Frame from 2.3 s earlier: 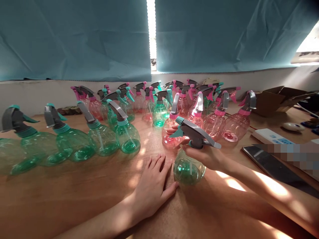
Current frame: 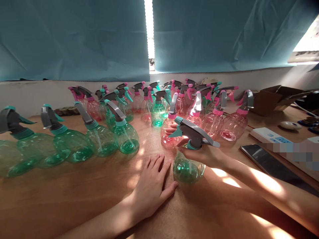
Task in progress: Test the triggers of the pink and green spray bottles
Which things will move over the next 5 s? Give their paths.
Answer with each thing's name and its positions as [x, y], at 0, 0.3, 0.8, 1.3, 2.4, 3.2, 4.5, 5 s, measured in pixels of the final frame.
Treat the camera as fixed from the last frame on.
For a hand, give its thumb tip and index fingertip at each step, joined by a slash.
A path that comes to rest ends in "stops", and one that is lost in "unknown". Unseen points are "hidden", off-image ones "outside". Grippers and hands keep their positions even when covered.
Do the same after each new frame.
right hand: [178, 146]/[163, 128] [178, 146]/[163, 128] [180, 146]/[165, 124] [181, 147]/[166, 128] [179, 148]/[168, 122] [179, 148]/[169, 122] [181, 149]/[167, 130] [181, 150]/[166, 126]

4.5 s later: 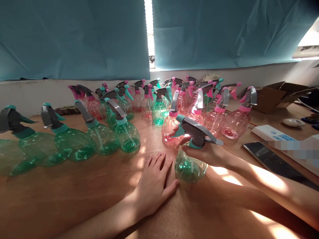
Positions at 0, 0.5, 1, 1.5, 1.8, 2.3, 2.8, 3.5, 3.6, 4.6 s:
green spray bottle: [192, 159] [192, 159] [191, 159] [192, 160] [192, 160] [193, 160] [192, 159] [192, 152] [192, 153] [150, 133]
left hand: [177, 182]/[174, 160] [177, 181]/[173, 160] [177, 181]/[173, 161] [176, 182]/[173, 162] [176, 181]/[172, 161] [176, 181]/[173, 161] [176, 180]/[173, 161] [175, 178]/[174, 161] [176, 178]/[173, 159] [133, 169]/[138, 160]
right hand: [183, 147]/[168, 128] [183, 148]/[167, 124] [182, 147]/[167, 126] [182, 147]/[168, 123] [182, 147]/[167, 126] [183, 145]/[169, 128] [182, 147]/[167, 121] [184, 163]/[185, 143] [187, 167]/[190, 143] [143, 140]/[150, 124]

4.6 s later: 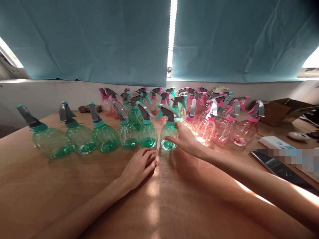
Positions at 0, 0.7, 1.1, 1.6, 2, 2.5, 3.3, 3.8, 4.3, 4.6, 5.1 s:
pink spray bottle: [189, 123] [189, 123] [189, 123] [193, 132] [221, 156] [228, 159] [222, 146] [218, 145] stops
left hand: [155, 160]/[158, 154] [158, 156]/[160, 150] [171, 165]/[173, 159] [193, 165]/[192, 159] [217, 180]/[204, 150] [227, 185]/[209, 150] [195, 172]/[193, 155] [193, 173]/[189, 157] stops
right hand: [164, 137]/[170, 124] [168, 135]/[173, 120] [190, 130]/[196, 122] [187, 132]/[193, 124] [227, 170]/[213, 149] [216, 149]/[208, 127] [212, 140]/[204, 131] [204, 136]/[199, 126] [203, 142]/[199, 122] [202, 142]/[200, 119] [204, 141]/[196, 123]

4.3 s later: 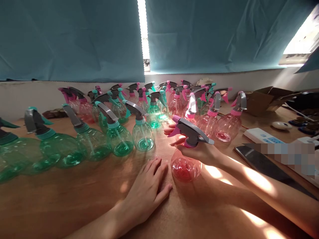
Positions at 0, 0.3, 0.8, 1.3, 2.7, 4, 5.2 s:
pink spray bottle: [187, 158] [185, 159] [186, 159] [187, 157] [192, 158] [196, 160] [195, 157]
right hand: [178, 149]/[170, 126] [177, 149]/[171, 122] [178, 149]/[166, 128] [182, 147]/[174, 139] [177, 147]/[167, 131] [182, 148]/[170, 136] [181, 146]/[167, 126]

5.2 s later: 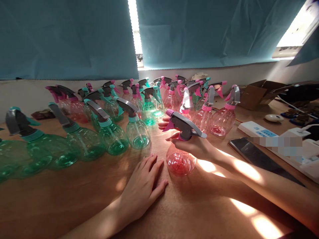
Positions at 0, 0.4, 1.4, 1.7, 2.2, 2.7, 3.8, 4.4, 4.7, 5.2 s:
right hand: [174, 143]/[160, 122] [172, 143]/[159, 125] [177, 143]/[165, 128] [175, 141]/[162, 119] [171, 139]/[162, 120] [169, 142]/[164, 120] [174, 141]/[166, 128] [173, 142]/[164, 116] [172, 141]/[161, 120] [171, 141]/[163, 116]

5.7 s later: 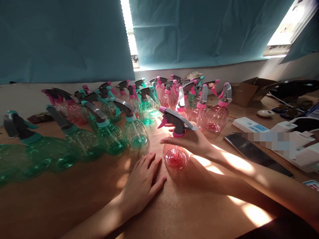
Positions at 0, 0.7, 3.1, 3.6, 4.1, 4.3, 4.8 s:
pink spray bottle: [177, 146] [165, 136] [155, 121] stops
pink spray bottle: [181, 112] [181, 112] [180, 148] [168, 160] [165, 156] [166, 155] [168, 154]
right hand: [162, 144]/[160, 118] [160, 143]/[167, 124] [182, 158]/[174, 131] [159, 154]/[147, 131] [158, 145]/[148, 132] [159, 144]/[156, 137] [160, 143]/[149, 134]

